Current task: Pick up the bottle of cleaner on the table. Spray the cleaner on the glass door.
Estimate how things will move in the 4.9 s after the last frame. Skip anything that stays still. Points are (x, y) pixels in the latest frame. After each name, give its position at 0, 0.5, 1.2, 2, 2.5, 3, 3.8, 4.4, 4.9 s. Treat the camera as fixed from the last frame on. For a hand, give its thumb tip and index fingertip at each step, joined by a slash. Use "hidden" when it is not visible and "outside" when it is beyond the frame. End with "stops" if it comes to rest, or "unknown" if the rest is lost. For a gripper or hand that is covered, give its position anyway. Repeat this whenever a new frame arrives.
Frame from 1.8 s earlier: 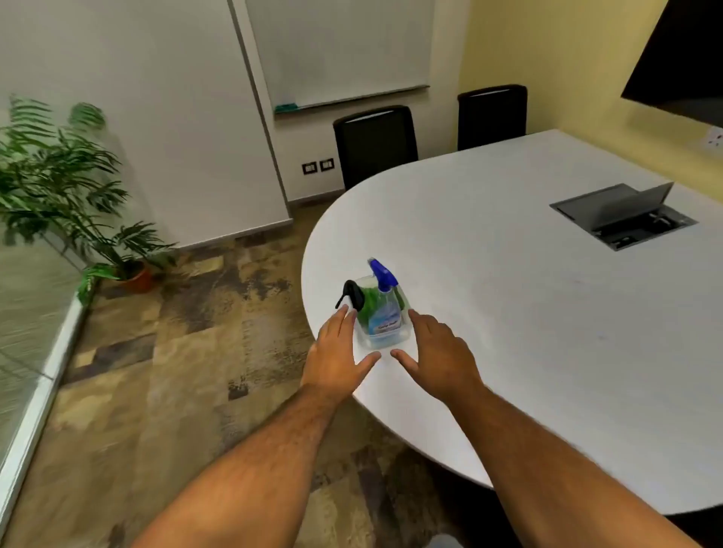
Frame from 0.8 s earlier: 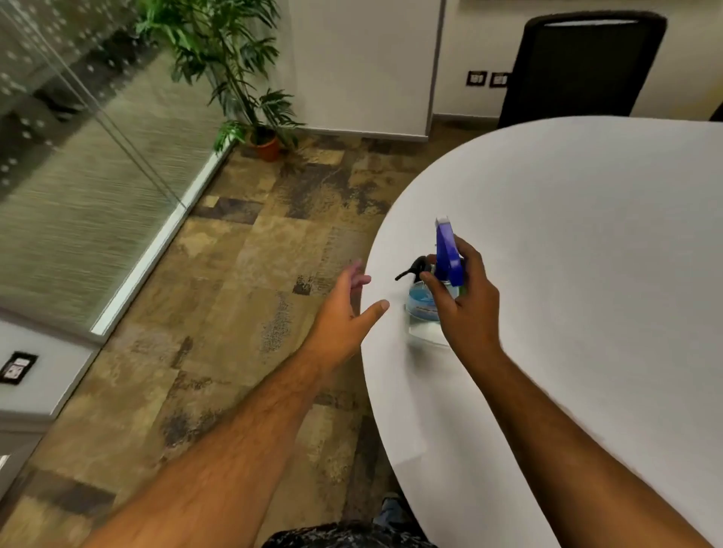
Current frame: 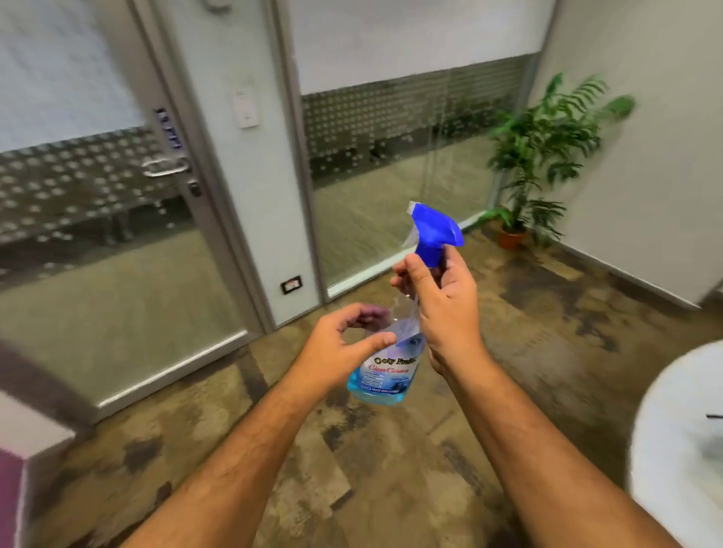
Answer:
spray bottle with blue trigger head: (402, 319) (156, 295) outside outside outside outside outside outside outside
left hand: (394, 341)/(390, 317) (155, 319)/(147, 296) outside outside outside outside outside outside outside
right hand: (406, 260)/(409, 250) (94, 227)/(111, 235) outside outside outside outside outside outside outside

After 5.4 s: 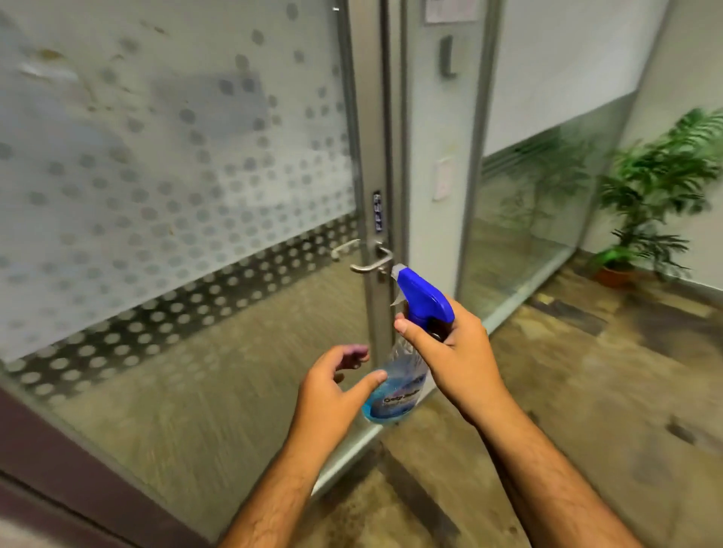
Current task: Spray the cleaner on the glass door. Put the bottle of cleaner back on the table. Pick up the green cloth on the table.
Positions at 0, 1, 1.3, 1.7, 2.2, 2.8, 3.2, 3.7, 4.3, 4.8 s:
spray bottle with blue trigger head: (407, 357) outside outside outside outside outside outside stops
left hand: (383, 378)/(370, 352) outside outside outside outside outside outside outside outside outside
right hand: (396, 324)/(402, 309) outside outside outside outside outside outside outside outside outside

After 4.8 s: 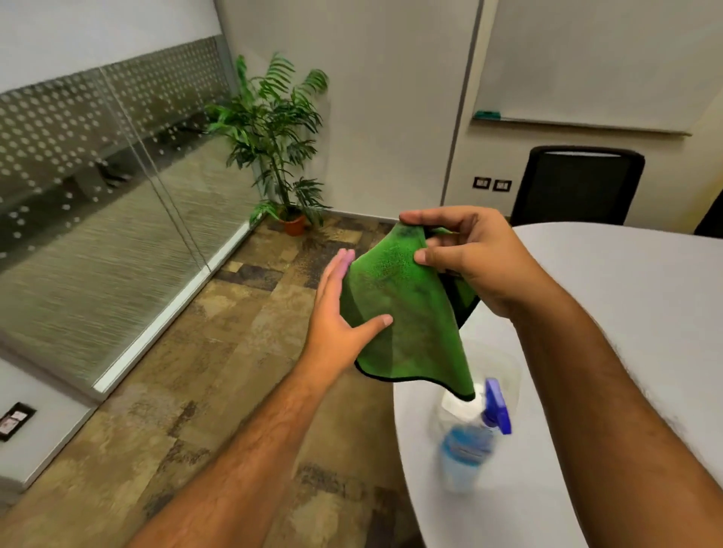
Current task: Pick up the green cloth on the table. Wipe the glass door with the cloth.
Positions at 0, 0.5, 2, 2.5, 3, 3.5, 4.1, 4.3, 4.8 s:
green cloth with black trim: (407, 313) (147, 339) outside outside hidden hidden hidden hidden hidden
left hand: (390, 317)/(352, 251) (79, 326)/(80, 317) outside unknown
right hand: (417, 258)/(405, 217) (127, 308)/(135, 279) outside unknown

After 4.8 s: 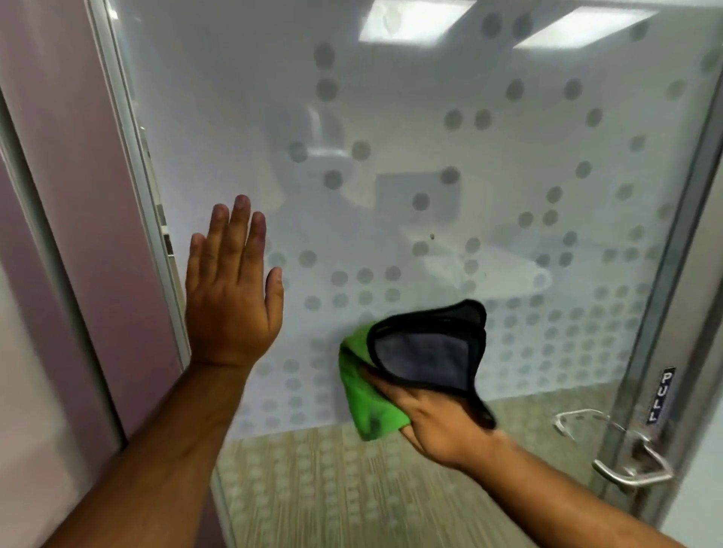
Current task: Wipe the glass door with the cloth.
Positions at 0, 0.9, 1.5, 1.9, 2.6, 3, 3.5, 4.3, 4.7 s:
green cloth with black trim: (413, 367) (393, 321) (477, 479) (500, 404) (373, 270) (589, 156) (364, 330) (512, 389) (436, 485)
left hand: (269, 266)/(248, 213) (305, 316)/(274, 268) (319, 335)/(285, 292) (322, 337)/(292, 292) (321, 343)/(291, 294) (321, 341)/(292, 289) (306, 362)/(287, 307) (393, 442)/(360, 383) (381, 496)/(382, 436)
right hand: (395, 417)/(366, 367) (362, 399)/(355, 341) (480, 511)/(449, 462) (459, 424)/(478, 368) (342, 325)/(331, 274) (548, 228)/(546, 160) (383, 372)/(342, 346) (497, 468)/(468, 400) (447, 529)/(401, 497)

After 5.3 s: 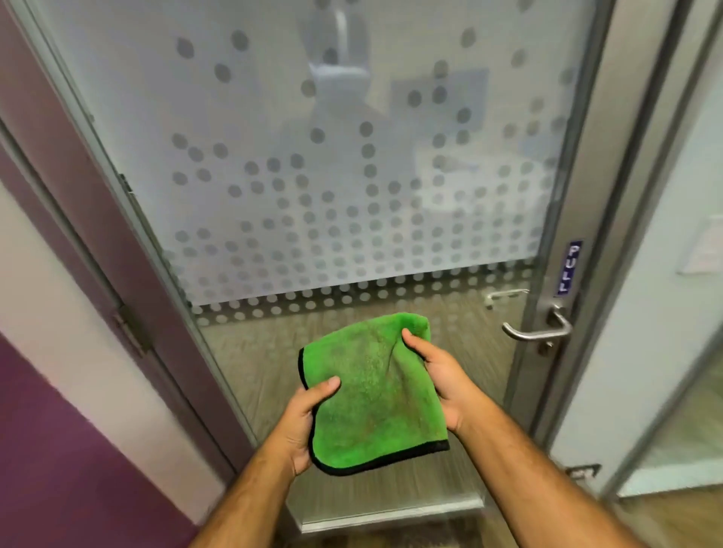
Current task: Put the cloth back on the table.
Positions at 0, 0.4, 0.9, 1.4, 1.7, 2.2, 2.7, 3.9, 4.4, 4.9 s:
green cloth with black trim: (371, 393) (407, 501) outside hidden hidden hidden hidden hidden hidden hidden
left hand: (347, 383)/(354, 377) (389, 470)/(399, 458) outside unknown
right hand: (399, 341)/(373, 353) (459, 530)/(451, 495) outside unknown

